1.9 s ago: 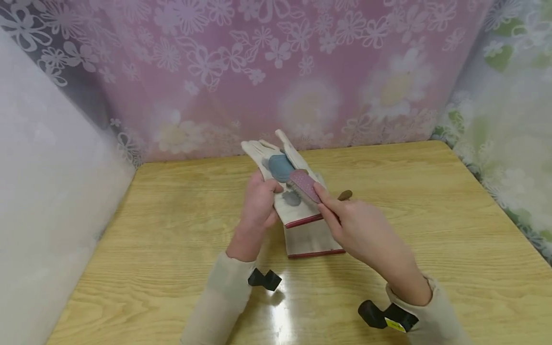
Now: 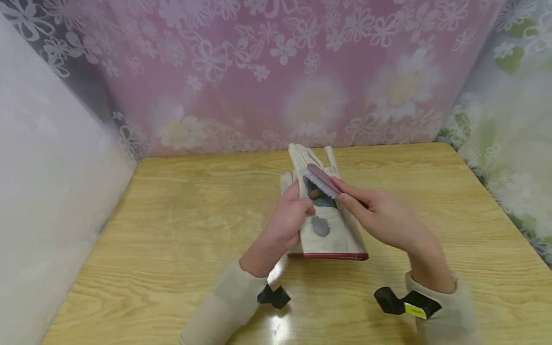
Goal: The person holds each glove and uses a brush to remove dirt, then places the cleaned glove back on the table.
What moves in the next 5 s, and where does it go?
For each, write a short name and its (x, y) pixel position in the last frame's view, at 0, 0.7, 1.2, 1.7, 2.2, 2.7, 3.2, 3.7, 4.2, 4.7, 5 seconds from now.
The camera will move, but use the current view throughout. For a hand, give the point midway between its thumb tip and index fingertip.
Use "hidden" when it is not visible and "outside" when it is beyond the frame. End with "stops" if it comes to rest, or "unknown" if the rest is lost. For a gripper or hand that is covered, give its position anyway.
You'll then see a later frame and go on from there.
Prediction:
cream work glove with red cuff: (326, 206) (303, 196) (319, 205) (318, 202) (326, 205) (321, 198) (310, 183) (302, 169) (320, 178) (327, 182) (338, 167)
purple brush with white bristles: (331, 187) (316, 191) (327, 190) (351, 193) (358, 194) (377, 177) (372, 166) (370, 154) (373, 159) (374, 163) (385, 158)
brown lump of dirt: (316, 193) (297, 189) (314, 195) (329, 195) (385, 234) (391, 312) (343, 281) stops
left hand: (318, 189) (302, 179) (317, 189) (312, 188) (322, 190) (317, 184) (302, 169) (290, 163) (308, 173) (304, 165) (330, 174)
right hand: (341, 189) (324, 198) (335, 193) (357, 195) (364, 196) (385, 180) (378, 167) (369, 162) (347, 172) (339, 177) (340, 169)

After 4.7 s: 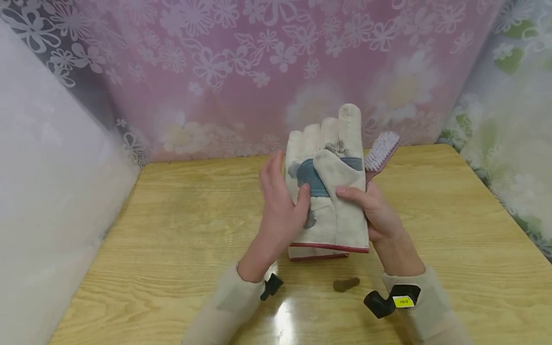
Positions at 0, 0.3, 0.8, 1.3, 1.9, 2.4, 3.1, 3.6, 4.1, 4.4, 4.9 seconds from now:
cream work glove with red cuff: (328, 185) (338, 170) (292, 174) (283, 180) (248, 166) (298, 186) (271, 173) (257, 169) (292, 179) (271, 172) (282, 177)
purple brush with white bristles: (374, 166) (385, 161) (380, 167) (321, 177) (297, 184) (319, 168) (301, 177) (298, 186) (310, 172) (304, 179) (306, 177)
brown lump of dirt: hidden hidden (301, 174) (293, 178) (257, 160) (313, 188) (282, 172) (266, 162) (306, 185) (282, 170) (292, 178)
left hand: (304, 168) (330, 177) (291, 174) (287, 172) (254, 157) (303, 174) (277, 165) (259, 159) (291, 170) (272, 163) (278, 165)
right hand: (339, 181) (340, 173) (341, 168) (333, 173) (307, 192) (324, 171) (312, 185) (307, 194) (317, 179) (312, 186) (314, 187)

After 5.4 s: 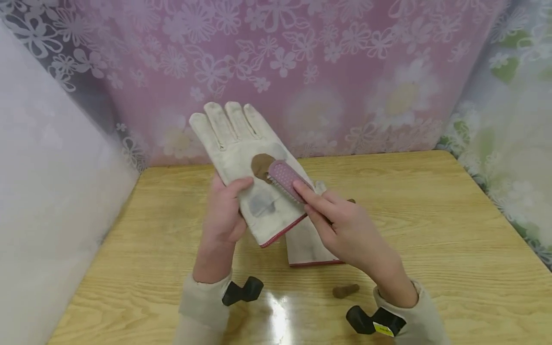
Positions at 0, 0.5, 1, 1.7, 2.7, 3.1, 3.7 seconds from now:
cream work glove with red cuff: (254, 172) (308, 197) (251, 172) (265, 172) (285, 180) (287, 180) (310, 197)
purple brush with white bristles: (297, 190) (318, 175) (294, 190) (296, 188) (310, 184) (317, 182) (321, 176)
brown lump of dirt: (263, 167) (317, 202) (259, 164) (273, 166) (287, 175) (293, 179) (314, 191)
left hand: (255, 163) (304, 183) (249, 162) (264, 164) (286, 170) (285, 171) (308, 183)
right hand: (307, 198) (324, 184) (304, 199) (305, 196) (317, 192) (324, 189) (324, 184)

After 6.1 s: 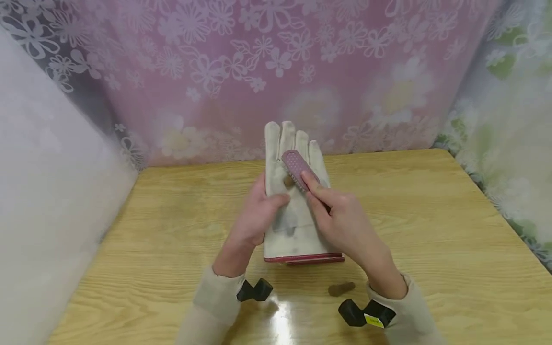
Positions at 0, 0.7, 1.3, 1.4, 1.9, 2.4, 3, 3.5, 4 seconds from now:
cream work glove with red cuff: (275, 185) (292, 190) (273, 183) (279, 184) (282, 187) (294, 190) (296, 193) (296, 191) (291, 189)
purple brush with white bristles: (305, 180) (299, 178) (289, 193) (292, 187) (295, 185) (300, 177) (307, 175) (322, 176) (298, 191)
brown lump of dirt: (277, 176) (292, 177) (281, 179) (286, 179) (287, 176) (296, 173) (290, 183) (295, 177) hidden
right hand: (307, 188) (304, 182) (294, 198) (296, 193) (300, 189) (304, 182) (314, 177) (327, 174) (303, 192)

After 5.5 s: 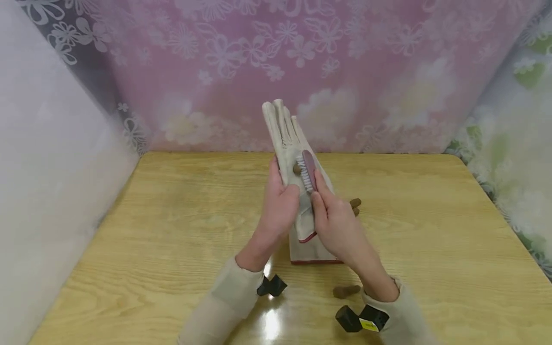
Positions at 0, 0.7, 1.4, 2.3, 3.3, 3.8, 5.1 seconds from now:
cream work glove with red cuff: (298, 172) (298, 172) (297, 171) (306, 182) (309, 184) (306, 182) (296, 171)
purple brush with white bristles: (312, 182) (329, 170) (303, 193) (315, 183) (323, 186) (332, 178) (314, 187)
brown lump of dirt: (298, 169) (297, 171) (297, 174) (302, 179) (302, 180) (304, 176) (300, 176)
right hand: (319, 182) (330, 172) (310, 195) (319, 187) (330, 187) (336, 178) (321, 188)

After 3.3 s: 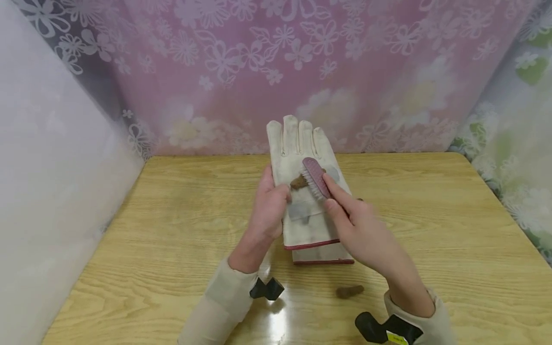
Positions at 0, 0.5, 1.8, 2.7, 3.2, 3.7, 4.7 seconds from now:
cream work glove with red cuff: (309, 185) (306, 183) (295, 172) (304, 180) (307, 178) (292, 172) (282, 166)
purple brush with white bristles: (322, 187) (331, 178) (313, 188) (326, 179) (355, 166) (301, 199) (301, 204)
brown lump of dirt: (302, 181) (304, 177) (300, 177) (313, 172) (312, 168) (292, 166) (280, 179)
left hand: (296, 178) (294, 175) (293, 169) (302, 175) (300, 176) (288, 162) (281, 162)
right hand: (328, 188) (335, 178) (320, 188) (331, 176) (353, 167) (311, 198) (312, 205)

